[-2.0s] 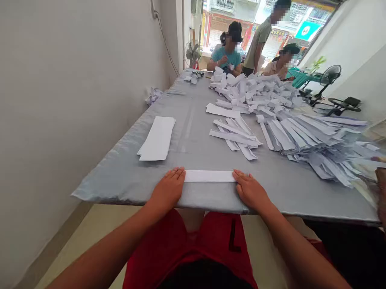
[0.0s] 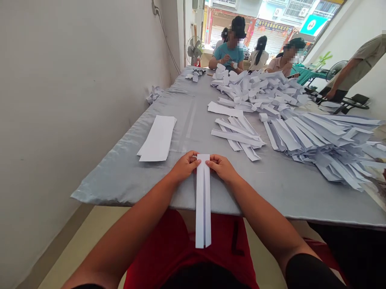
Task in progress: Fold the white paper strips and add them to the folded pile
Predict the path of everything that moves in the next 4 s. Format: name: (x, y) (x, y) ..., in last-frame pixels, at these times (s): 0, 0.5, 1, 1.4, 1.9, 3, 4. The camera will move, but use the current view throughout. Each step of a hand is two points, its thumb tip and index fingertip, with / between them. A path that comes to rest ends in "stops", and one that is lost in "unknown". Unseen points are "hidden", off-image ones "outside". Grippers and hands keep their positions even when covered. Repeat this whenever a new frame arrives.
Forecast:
white paper strip: (203, 198) (198, 204) (196, 204) (226, 148) (236, 138) stops
white paper strip: (159, 137) (159, 137) (159, 137) (159, 137) (160, 136) (193, 159) (197, 161)
left hand: (204, 161)/(201, 158) (200, 158)/(201, 162) (204, 159)/(204, 162) (177, 140)/(179, 137) (172, 156)/(169, 147) (201, 180)/(203, 177) (207, 202)/(202, 183)
right hand: (204, 161)/(206, 162) (209, 162)/(206, 162) (207, 167)/(202, 158) (249, 134)/(248, 130) (265, 137)/(274, 134) (205, 183)/(207, 182) (207, 178)/(204, 177)

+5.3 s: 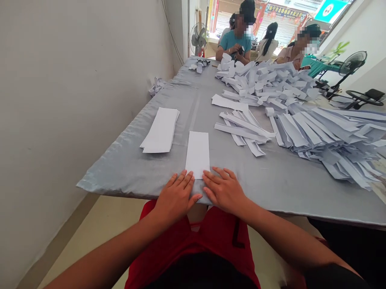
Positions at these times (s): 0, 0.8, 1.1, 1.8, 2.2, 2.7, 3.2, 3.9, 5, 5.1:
white paper strip: (198, 155) (199, 155) (204, 158) (223, 173) (221, 174) stops
left hand: (199, 193)/(196, 177) (190, 185)/(190, 179) (198, 185)/(199, 176) (198, 184)/(199, 187) (195, 179)/(196, 183) (205, 191)/(210, 182) (214, 209)/(210, 181) (203, 200)/(201, 180) (203, 175)/(208, 162) (203, 175)/(208, 162)
right hand: (206, 187)/(201, 177) (208, 180)/(207, 172) (205, 182)/(208, 179) (223, 181)/(218, 179) (222, 182)/(221, 184) (222, 176)/(219, 175) (222, 179)/(217, 174) (231, 192)/(225, 181) (229, 174)/(226, 163) (229, 174)/(226, 163)

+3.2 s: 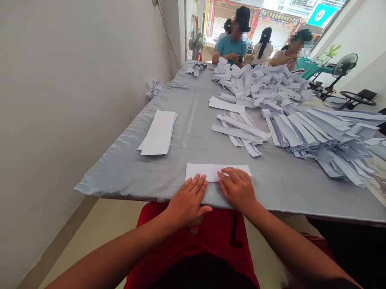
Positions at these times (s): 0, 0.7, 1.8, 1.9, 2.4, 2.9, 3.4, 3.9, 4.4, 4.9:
white paper strip: (218, 173) (218, 173) (217, 173) (217, 174) (218, 176) (218, 176) (217, 176) (218, 176) (213, 172) (205, 181)
left hand: (212, 210)/(208, 182) (202, 201)/(199, 181) (201, 177)/(206, 163) (201, 177)/(206, 164) (199, 178)/(205, 172) (200, 178)/(206, 172) (191, 178)/(198, 171) (186, 176)/(192, 171) (194, 168)/(190, 154) (208, 148)/(201, 150)
right hand: (220, 180)/(215, 175) (229, 193)/(223, 181) (227, 175)/(224, 164) (227, 175)/(224, 164) (229, 177)/(220, 174) (224, 178)/(216, 171) (226, 181)/(220, 173) (245, 180)/(240, 172) (222, 185)/(220, 177) (206, 150)/(207, 152)

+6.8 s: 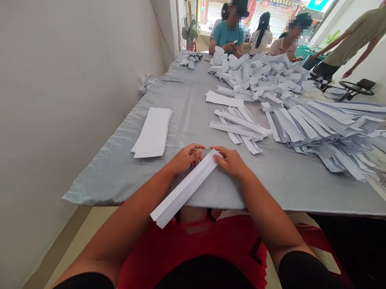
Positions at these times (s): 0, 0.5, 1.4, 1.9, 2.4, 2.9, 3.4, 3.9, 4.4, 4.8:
white paper strip: (187, 188) (228, 128) (223, 137) stops
white paper strip: (153, 132) (153, 132) (153, 132) (155, 130) (198, 156) (194, 154) stops
left hand: (205, 150)/(205, 150) (188, 134)/(192, 143) (145, 152)/(152, 153) (143, 151)/(148, 156) (195, 178)/(197, 181) (195, 173)/(200, 171) (206, 194)/(205, 181) (211, 204)/(204, 180) (203, 201)/(198, 180) (208, 206)/(200, 180)
right hand: (214, 157)/(208, 149) (252, 133)/(258, 132) (233, 140)/(232, 144) (231, 140)/(231, 144) (209, 172)/(206, 172) (205, 174)/(203, 176) (205, 171)/(203, 172) (206, 172)/(204, 172) (207, 171)/(205, 173) (208, 172)/(202, 167)

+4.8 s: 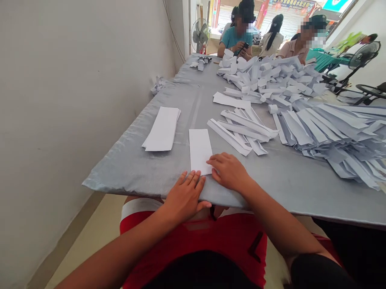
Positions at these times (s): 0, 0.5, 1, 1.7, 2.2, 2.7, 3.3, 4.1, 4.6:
white paper strip: (201, 151) (201, 152) (202, 151) (202, 151) (205, 153) (208, 166) (222, 172) stops
left hand: (211, 202)/(205, 178) (209, 206)/(206, 179) (202, 201)/(200, 178) (205, 210)/(200, 179) (204, 196)/(200, 174) (197, 187)/(202, 188) (197, 186)/(197, 191) (209, 201)/(213, 190) (213, 208)/(210, 183)
right hand: (213, 170)/(206, 164) (213, 184)/(209, 173) (216, 182)/(211, 173) (218, 181)/(212, 175) (213, 176)/(213, 173) (208, 190)/(207, 183) (222, 181)/(223, 183) (222, 177)/(221, 177) (220, 184)/(216, 175)

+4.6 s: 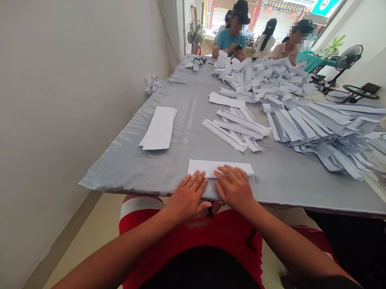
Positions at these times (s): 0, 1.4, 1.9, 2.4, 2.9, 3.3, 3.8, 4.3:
white paper strip: (220, 169) (220, 175) (218, 173) (220, 177) (220, 177) (220, 177) (218, 179) (217, 179)
left hand: (210, 203)/(208, 180) (200, 181)/(197, 174) (204, 177)/(207, 164) (205, 178)/(207, 174) (202, 179)/(209, 171) (201, 181)/(210, 173) (189, 179)/(200, 172) (184, 176)/(192, 168)
right hand: (217, 180)/(213, 172) (261, 170)/(254, 164) (221, 176)/(222, 164) (220, 182)/(218, 176) (223, 183)/(219, 177) (218, 183)/(213, 174) (233, 185)/(226, 176) (235, 187)/(235, 173)

